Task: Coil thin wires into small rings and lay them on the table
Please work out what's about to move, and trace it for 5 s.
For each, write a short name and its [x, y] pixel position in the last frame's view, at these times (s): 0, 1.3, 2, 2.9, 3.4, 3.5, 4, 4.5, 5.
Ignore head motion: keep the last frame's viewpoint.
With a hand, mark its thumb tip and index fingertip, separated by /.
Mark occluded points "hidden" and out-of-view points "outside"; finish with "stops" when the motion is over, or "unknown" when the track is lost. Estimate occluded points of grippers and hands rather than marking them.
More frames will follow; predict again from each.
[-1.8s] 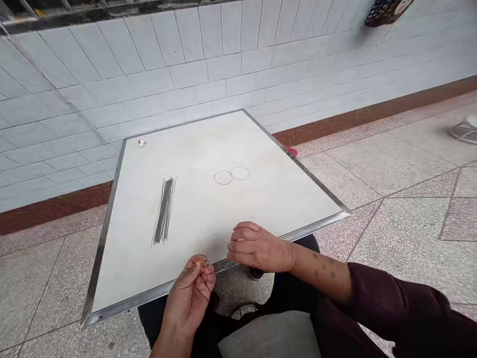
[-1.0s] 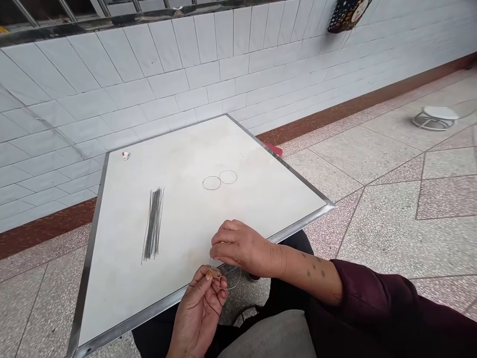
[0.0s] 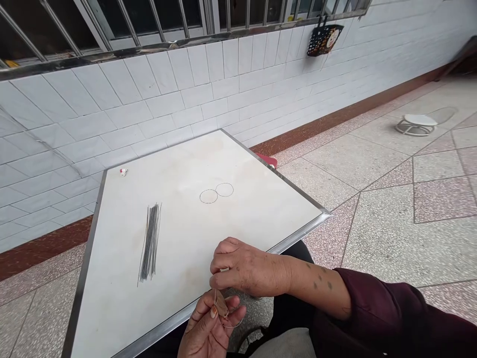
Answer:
thin wire ring: [230, 301] [242, 203] hidden [220, 244] [225, 254] [225, 254] [227, 254] [227, 258] [228, 260]
left hand: [217, 306]/[213, 306] [201, 254]/[204, 246] [182, 275]/[182, 267] [208, 247]/[209, 244] [211, 251]/[214, 249] [212, 252]/[215, 249] [215, 252]/[218, 250] [218, 252]/[220, 253] [218, 255]/[217, 256]
right hand: [221, 285]/[217, 290] [244, 200]/[243, 201] unknown

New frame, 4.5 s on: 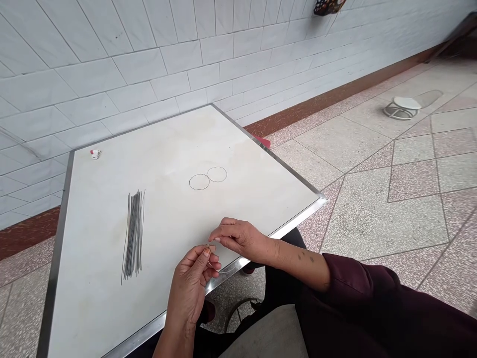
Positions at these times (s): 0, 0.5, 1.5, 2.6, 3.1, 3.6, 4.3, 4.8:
thin wire ring: [221, 254] [223, 257] [228, 268] [207, 241] [204, 239] [209, 253] [220, 267] [224, 273]
left hand: [211, 249]/[213, 248] [211, 253]/[210, 253] [215, 257]/[213, 262] [200, 254]/[198, 255] [198, 255]/[196, 255] [201, 266]/[196, 266] [208, 275]/[206, 277] [211, 276]/[209, 283]
right hand: [217, 239]/[209, 241] [216, 249]/[207, 248] [217, 253]/[212, 261] [206, 261]/[205, 261] [209, 260]/[207, 262] [212, 274]/[209, 266] [204, 257]/[202, 254] [207, 258]/[206, 260]

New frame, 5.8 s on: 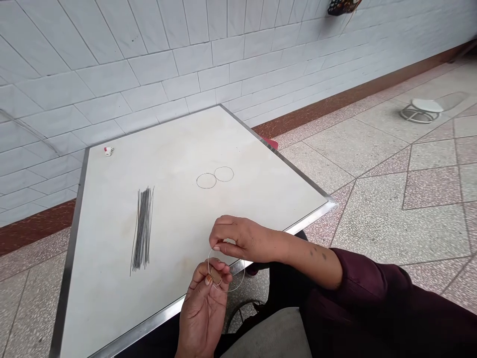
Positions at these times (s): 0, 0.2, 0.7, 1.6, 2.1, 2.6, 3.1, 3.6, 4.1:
thin wire ring: [227, 271] [224, 269] [202, 256] [217, 226] [211, 224] [211, 225] [210, 224] [214, 220] [216, 219]
left hand: [210, 273]/[211, 273] [205, 272]/[205, 269] [189, 269]/[186, 270] [210, 231]/[209, 233] [206, 235]/[204, 236] [205, 238]/[202, 240] [204, 236]/[203, 237] [209, 228]/[210, 228] [210, 231]/[210, 224]
right hand: [217, 249]/[217, 253] [221, 248]/[221, 249] [215, 251]/[221, 254] [224, 220]/[228, 221] [222, 231]/[220, 230] [224, 228]/[224, 229] [223, 228]/[220, 226] [225, 216]/[223, 225] [224, 217]/[225, 224]

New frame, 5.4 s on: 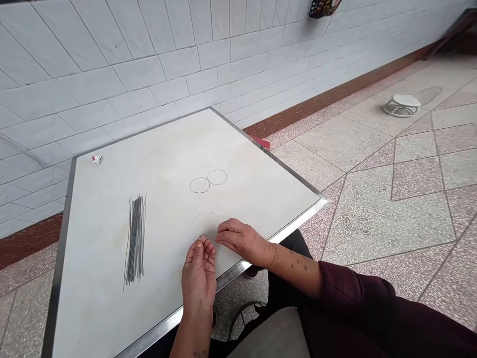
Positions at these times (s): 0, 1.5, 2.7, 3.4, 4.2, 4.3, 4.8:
thin wire ring: [206, 229] [208, 232] [207, 235] [204, 238] [208, 244] [211, 246] [215, 263]
left hand: [201, 243]/[200, 240] [209, 246]/[205, 243] [207, 249]/[202, 244] [206, 250]/[201, 248] [204, 253]/[200, 245] [205, 254]/[202, 247] [207, 260]/[208, 252]
right hand: [220, 243]/[214, 242] [216, 247]/[214, 247] [215, 252]/[211, 249] [211, 255]/[212, 253] [214, 274]/[207, 234] [215, 279]/[205, 228] [220, 296]/[200, 236]

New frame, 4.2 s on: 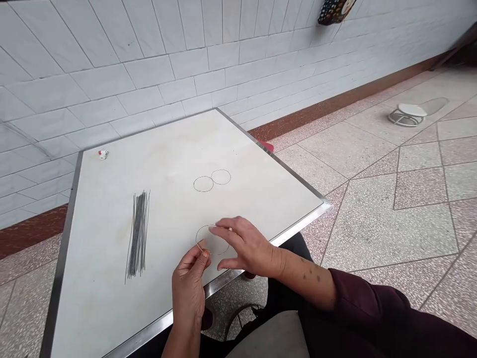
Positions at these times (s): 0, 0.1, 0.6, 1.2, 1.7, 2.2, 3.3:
thin wire ring: [212, 241] [214, 243] [217, 260] [218, 262] [218, 264] [218, 264] [230, 269]
left hand: [207, 250]/[203, 242] [208, 251]/[204, 244] [210, 257]/[211, 249] [211, 260]/[212, 249] [209, 261]/[212, 250] [210, 261]/[213, 250] [220, 265]/[223, 255]
right hand: [217, 271]/[211, 231] [217, 276]/[209, 225] [222, 293]/[204, 232] [228, 297]/[205, 236] [226, 297]/[206, 241] [224, 295]/[207, 242] [225, 268]/[216, 259]

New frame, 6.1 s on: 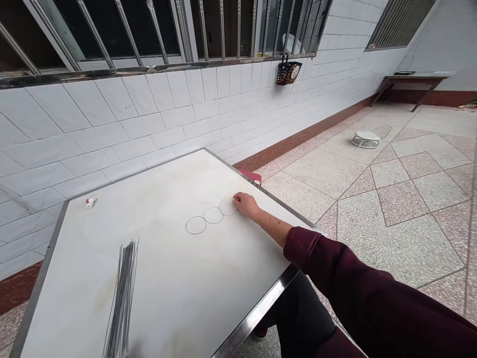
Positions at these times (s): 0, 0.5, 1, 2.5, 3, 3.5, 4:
straight thin wire: hidden hidden hidden [138, 295] [142, 298] [144, 299] [137, 311]
right hand: [232, 201]/[234, 198] [226, 218]/[228, 215] [219, 218]/[217, 219] [148, 278]/[139, 291] [149, 282]/[141, 293] [147, 281]/[142, 292] [134, 300]/[140, 297]

